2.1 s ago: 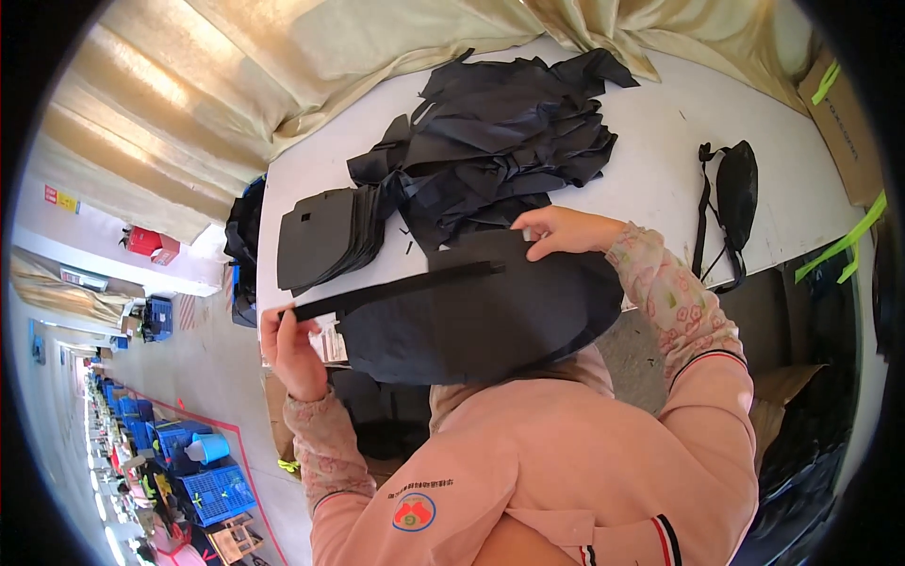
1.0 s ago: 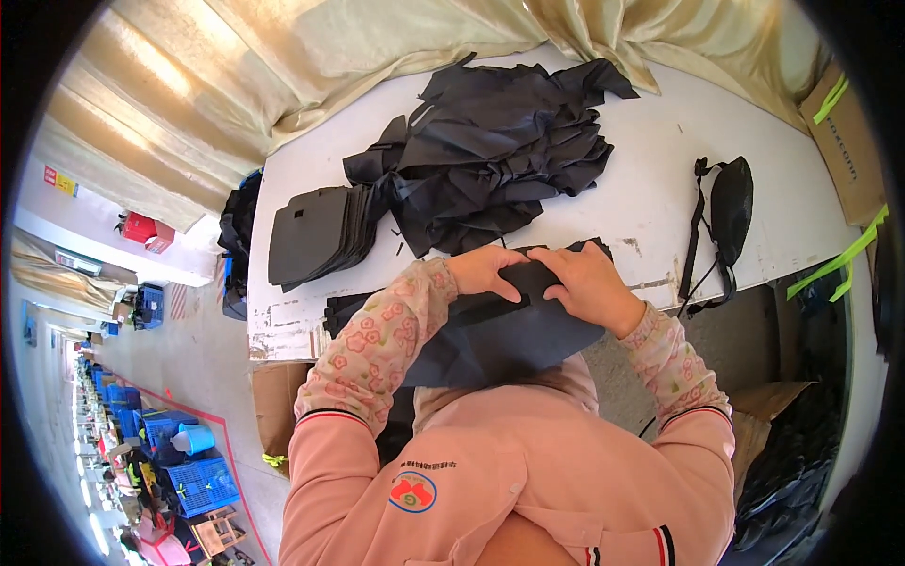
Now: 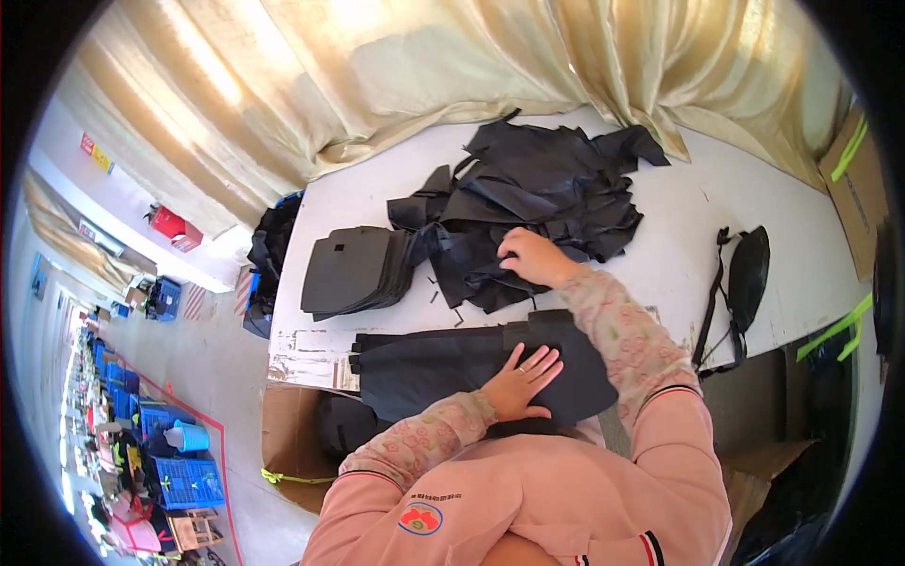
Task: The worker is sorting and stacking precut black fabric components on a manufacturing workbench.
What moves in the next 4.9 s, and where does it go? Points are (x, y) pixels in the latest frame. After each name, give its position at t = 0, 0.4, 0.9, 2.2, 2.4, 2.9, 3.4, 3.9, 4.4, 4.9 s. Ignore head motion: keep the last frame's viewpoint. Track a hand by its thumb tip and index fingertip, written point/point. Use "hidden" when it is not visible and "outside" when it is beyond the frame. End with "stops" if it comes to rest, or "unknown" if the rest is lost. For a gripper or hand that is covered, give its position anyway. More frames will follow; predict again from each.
black fabric piece with strap: (488, 262) (454, 238) (464, 273) (462, 372) (512, 348) (474, 402) (489, 378) (491, 376) (471, 385) (460, 379)
left hand: (549, 416)/(561, 364) (551, 406)/(562, 363) (451, 267)/(453, 253) (484, 348)/(479, 270) (485, 322)/(485, 299) (346, 383)/(343, 374) (376, 367)/(365, 358) (372, 360)/(368, 353) (429, 340)/(426, 324) (370, 299)/(357, 277)
right hand: (506, 269)/(505, 257) (455, 222)/(448, 219) (463, 225)/(454, 211) (509, 346)/(508, 345) (613, 379)/(559, 385) (702, 467)/(686, 466) (606, 345)/(613, 344) (547, 402)/(537, 356) (486, 358)/(474, 312) (475, 341)/(475, 341)

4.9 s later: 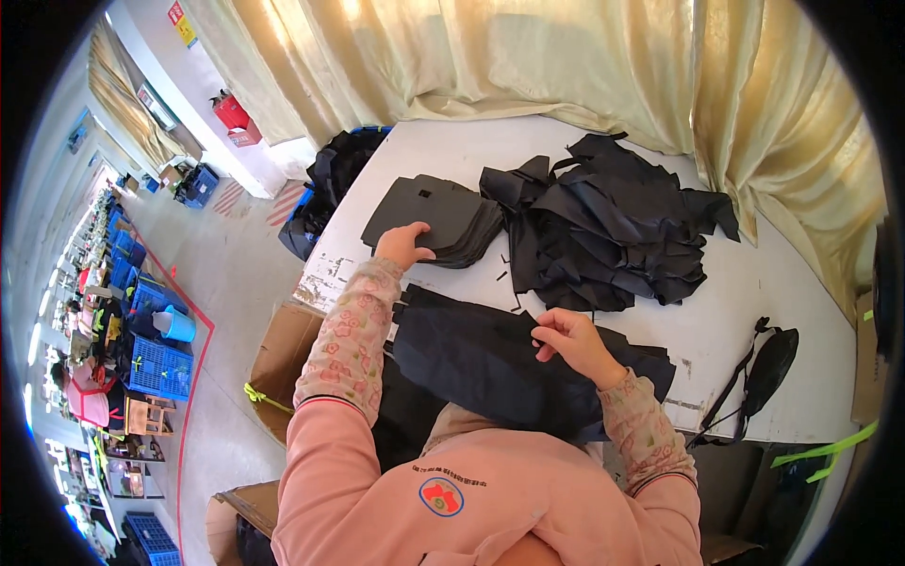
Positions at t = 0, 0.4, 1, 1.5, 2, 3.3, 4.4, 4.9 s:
black fabric piece with strap: (512, 365) (527, 370) (546, 389) (610, 410) (506, 359) (540, 388) stops
dark gray slotted panel: (424, 212) (487, 233) (554, 327) (563, 350) (591, 374) (611, 390) (621, 405) (621, 405)
black fabric piece with strap: hidden hidden hidden hidden hidden hidden (589, 280) (612, 295)
left hand: (432, 255)/(426, 229) (440, 262)/(445, 239) (497, 364)/(529, 346) (539, 324)/(547, 312) (387, 271)/(390, 261) (599, 367)/(620, 348) (586, 336)/(581, 296) (601, 263)/(616, 220)
right hand: (538, 333)/(536, 332) (558, 297)/(561, 298) (564, 312)/(560, 302) (583, 317)/(561, 327) (612, 360)/(608, 336) (619, 381)/(629, 346) (599, 299)/(608, 297) (633, 276)/(645, 246)

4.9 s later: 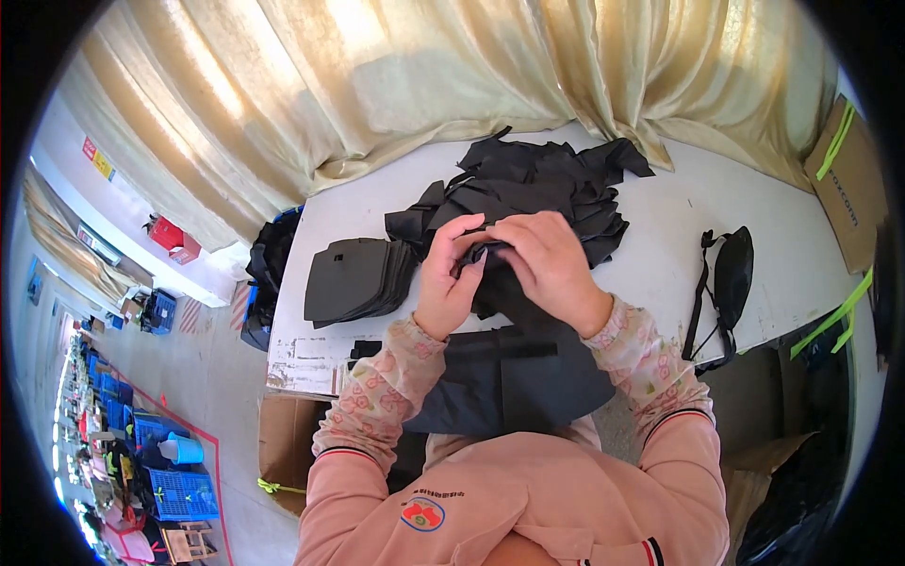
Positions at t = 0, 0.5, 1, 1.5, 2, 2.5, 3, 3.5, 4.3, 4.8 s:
black fabric piece with strap: (498, 283) (498, 277) (496, 289) (466, 344) (480, 410) (486, 386) (480, 385) (464, 387) (472, 387) (525, 397)
dark gray slotted panel: (346, 279) (346, 279) (346, 279) (346, 279) (346, 279) (346, 279) (346, 279) (345, 279) (417, 303) (463, 366)
left hand: (481, 260)/(475, 218) (476, 270)/(462, 219) (493, 275)/(478, 241) (358, 334)/(361, 317) (354, 394)/(347, 385) (383, 379)/(372, 368) (364, 357)/(363, 353) (362, 316)/(347, 288) (381, 348)/(385, 336) (455, 364)/(449, 328)
right hand: (511, 258)/(502, 229) (538, 226)/(527, 205) (507, 256)/(491, 241) (575, 406)/(575, 397) (592, 354)/(592, 352) (552, 389)/(541, 352) (541, 382)/(529, 342) (478, 354)/(478, 353) (474, 305)/(479, 301) (464, 341)/(457, 339)

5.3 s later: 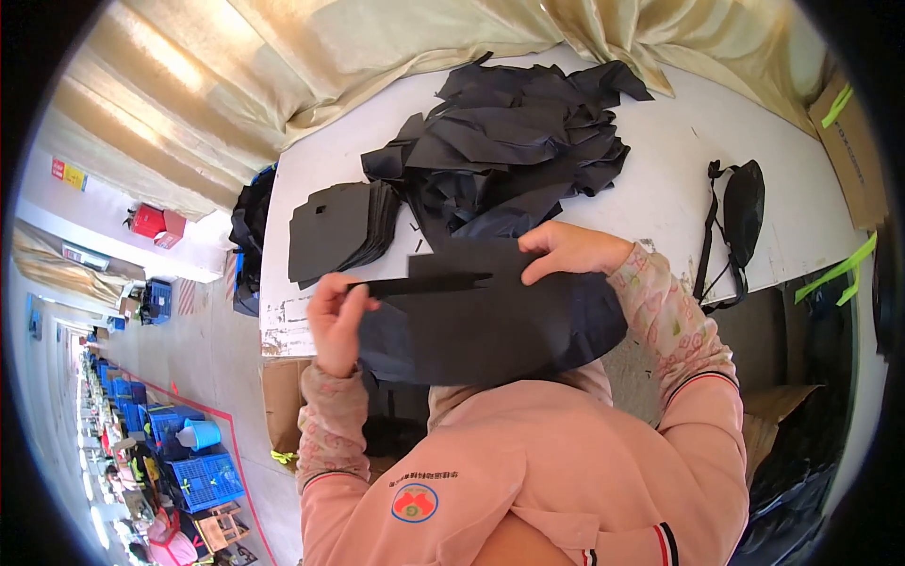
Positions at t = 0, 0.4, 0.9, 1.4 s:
black fabric piece with strap: (396, 342) (440, 336) (465, 351) (465, 351)
dark gray slotted panel: (491, 311) (563, 306) (552, 316) (555, 313)
left hand: (363, 291)/(360, 291) (316, 330)/(307, 325) (537, 297)/(548, 274) (540, 302)/(556, 283)
right hand: (530, 282)/(530, 275) (586, 288)/(591, 272) (574, 299)/(581, 276) (576, 300)/(583, 279)

